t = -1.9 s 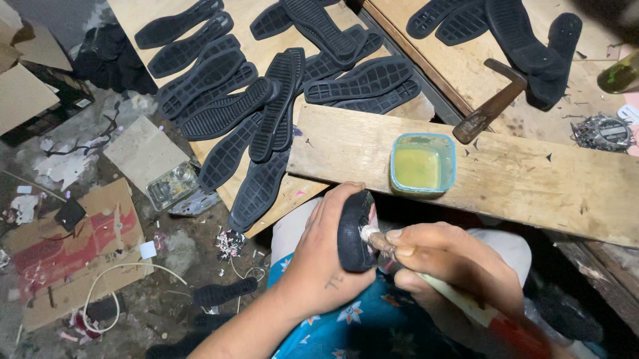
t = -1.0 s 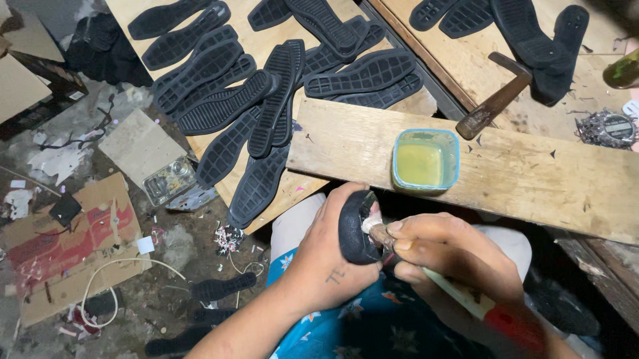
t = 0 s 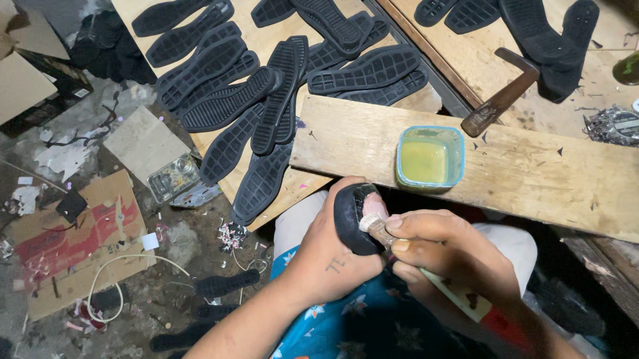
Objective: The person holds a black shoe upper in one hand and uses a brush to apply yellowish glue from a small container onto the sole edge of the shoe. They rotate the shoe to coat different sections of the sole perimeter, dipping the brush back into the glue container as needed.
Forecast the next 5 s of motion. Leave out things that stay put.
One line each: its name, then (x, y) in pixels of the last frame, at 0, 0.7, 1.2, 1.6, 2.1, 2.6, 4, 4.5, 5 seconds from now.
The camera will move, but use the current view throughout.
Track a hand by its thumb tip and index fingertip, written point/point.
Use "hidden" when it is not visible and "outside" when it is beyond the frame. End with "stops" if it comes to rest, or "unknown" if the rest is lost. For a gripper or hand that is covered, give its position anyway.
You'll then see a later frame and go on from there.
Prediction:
black shoe with brown trim and pink underside: (357, 220) (352, 214) (352, 214) (350, 210) (336, 197) (327, 186) (385, 195) (377, 193) (370, 197)
cream glue brush with red handle tip: (444, 285) (437, 277) (429, 275) (428, 272) (455, 142) (507, 169) (530, 196) (520, 193) (511, 191)
left hand: (393, 234)/(368, 188) (389, 248)/(379, 215) (396, 247)/(380, 205) (394, 249)/(381, 217) (294, 174)/(305, 147) (303, 153)/(321, 128) (392, 228)/(379, 148) (385, 223)/(373, 147) (376, 215)/(368, 142)
right hand: (397, 268)/(401, 249) (398, 256)/(400, 244) (387, 255)/(389, 244) (393, 253)/(391, 240) (436, 153)/(446, 145) (477, 176)/(478, 167) (487, 187)/(495, 172) (470, 184)/(483, 164) (459, 174)/(478, 160)

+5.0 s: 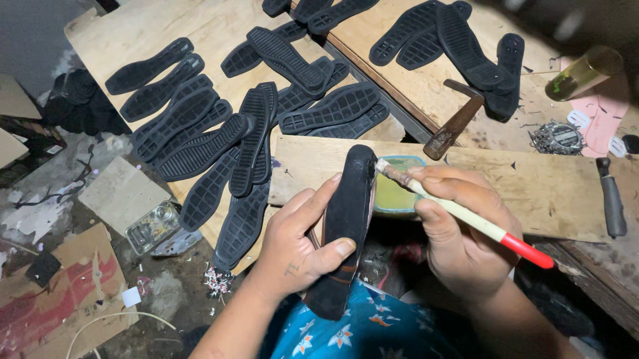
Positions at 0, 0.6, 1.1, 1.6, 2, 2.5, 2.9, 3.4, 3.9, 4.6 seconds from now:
cream glue brush with red handle tip: (464, 213) (437, 214) (429, 221) (420, 229) (412, 233) (406, 239) (404, 245) (402, 252) (405, 262) (409, 263)
left hand: (352, 247)/(337, 178) (349, 239)/(335, 174) (347, 230)/(335, 171) (345, 221)/(331, 163) (340, 211)/(336, 161) (332, 201)/(336, 161) (326, 194)/(336, 164) (322, 188)/(335, 169) (315, 185)/(330, 165) (314, 187)/(330, 166)
right hand: (419, 202)/(433, 188) (396, 203)/(410, 187) (390, 210)/(403, 191) (382, 223)/(394, 202) (378, 228)/(388, 207) (374, 237)/(382, 215) (371, 245)/(378, 221) (372, 255)/(375, 228) (373, 268)/(376, 241) (380, 264)/(381, 246)

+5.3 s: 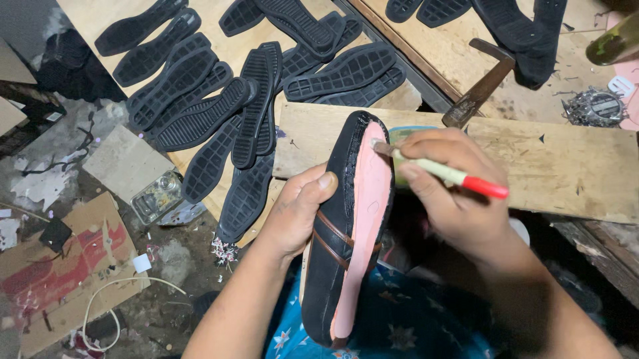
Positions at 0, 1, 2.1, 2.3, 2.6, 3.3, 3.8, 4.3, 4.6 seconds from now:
black shoe with brown trim and pink underside: (349, 225) (317, 209) (358, 213) (355, 211) (350, 208) (352, 206) (357, 207) (355, 204) (352, 197)
cream glue brush with red handle tip: (439, 171) (488, 159) (455, 215) (451, 227) (445, 249) (435, 265) (463, 226) (459, 247) (446, 264)
left hand: (327, 176)/(358, 174) (283, 196)/(318, 184) (346, 217)/(350, 170) (344, 210)/(346, 167) (340, 208)/(338, 164) (337, 198)/(333, 164) (347, 207)/(342, 163) (342, 199)/(342, 160) (342, 195)/(332, 156)
right hand: (406, 170)/(410, 157) (461, 169)/(456, 166) (411, 226)/(417, 210) (405, 231)/(413, 217) (405, 254)/(408, 236) (396, 258)/(397, 236) (415, 241)/(419, 226) (407, 244)/(416, 228) (399, 252)/(405, 232)

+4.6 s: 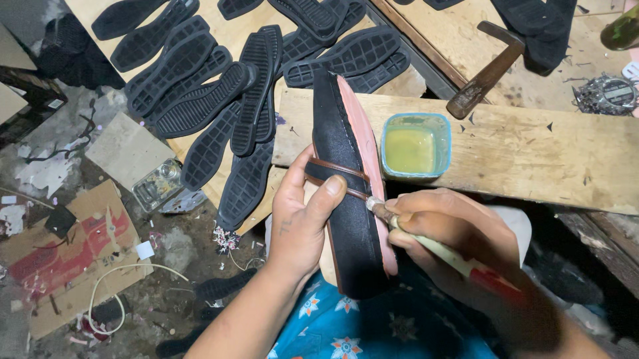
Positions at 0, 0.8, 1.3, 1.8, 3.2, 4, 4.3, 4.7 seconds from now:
black shoe with brown trim and pink underside: (351, 184) (345, 177) (327, 184) (321, 167) (349, 150) (342, 154) (342, 154) (338, 158)
cream glue brush with red handle tip: (444, 252) (449, 273) (459, 132) (483, 146) (448, 227) (448, 257) (440, 242) (439, 247)
left hand: (340, 183)/(331, 142) (335, 176)/(326, 134) (292, 169)/(330, 164) (290, 182)/(315, 156) (341, 185)/(318, 139) (323, 171)/(315, 143) (323, 170)/(316, 145) (319, 165)/(323, 147)
right hand: (397, 240)/(404, 220) (402, 261)/(413, 245) (440, 146)/(441, 141) (462, 152)/(465, 136) (405, 225)/(407, 208) (402, 250)/(404, 231) (399, 235)/(400, 216) (398, 241)/(397, 224)

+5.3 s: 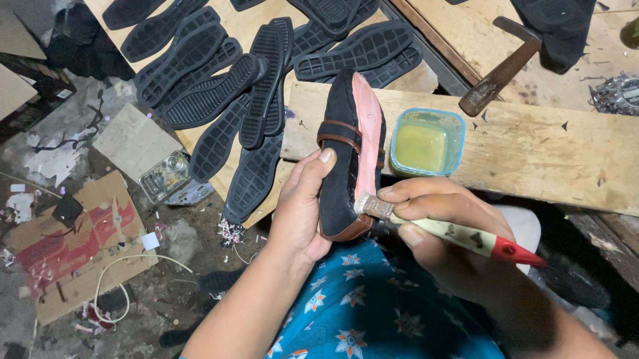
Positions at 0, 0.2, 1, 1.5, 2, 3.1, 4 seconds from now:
black shoe with brown trim and pink underside: (350, 154) (350, 155) (348, 160) (355, 182) (360, 220) (270, 169) (323, 193)
cream glue brush with red handle tip: (450, 233) (450, 231) (449, 227) (588, 139) (490, 112) (477, 117) (436, 123)
left hand: (326, 152)/(348, 145) (323, 152)/(347, 149) (319, 156)/(348, 155) (299, 195)/(356, 169) (294, 225)/(361, 194) (207, 180)/(241, 145) (314, 216)/(319, 170)
right hand: (409, 228)/(408, 209) (409, 228)/(407, 213) (406, 227)/(404, 210) (563, 137)/(564, 129) (452, 159)/(491, 77) (443, 175)/(476, 100) (422, 137)/(429, 126)

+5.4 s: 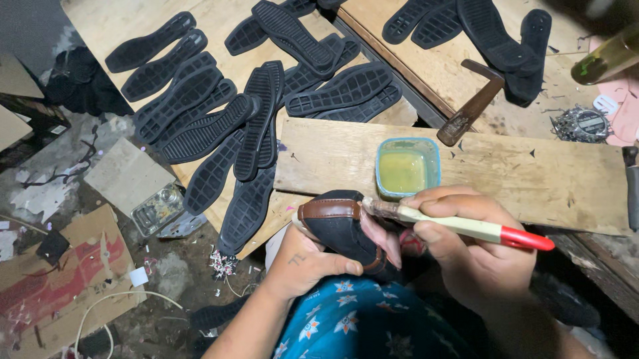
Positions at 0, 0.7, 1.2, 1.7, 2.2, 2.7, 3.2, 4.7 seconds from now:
cream glue brush with red handle tip: (457, 223) (449, 240) (446, 235) (426, 254) (425, 241) (430, 235) (426, 237) (422, 224)
left hand: (363, 274)/(366, 237) (356, 266)/(361, 209) (362, 266)/(358, 207) (361, 259)/(352, 198) (363, 259)/(350, 196) (361, 255)/(349, 199) (363, 253)/(354, 206) (358, 245)/(350, 200)
right hand: (428, 228)/(433, 210) (416, 241)/(423, 225) (413, 237)/(422, 221) (392, 254)/(401, 234) (395, 240)/(406, 221) (399, 230)/(411, 213) (393, 234)/(403, 214) (401, 224)/(402, 210)

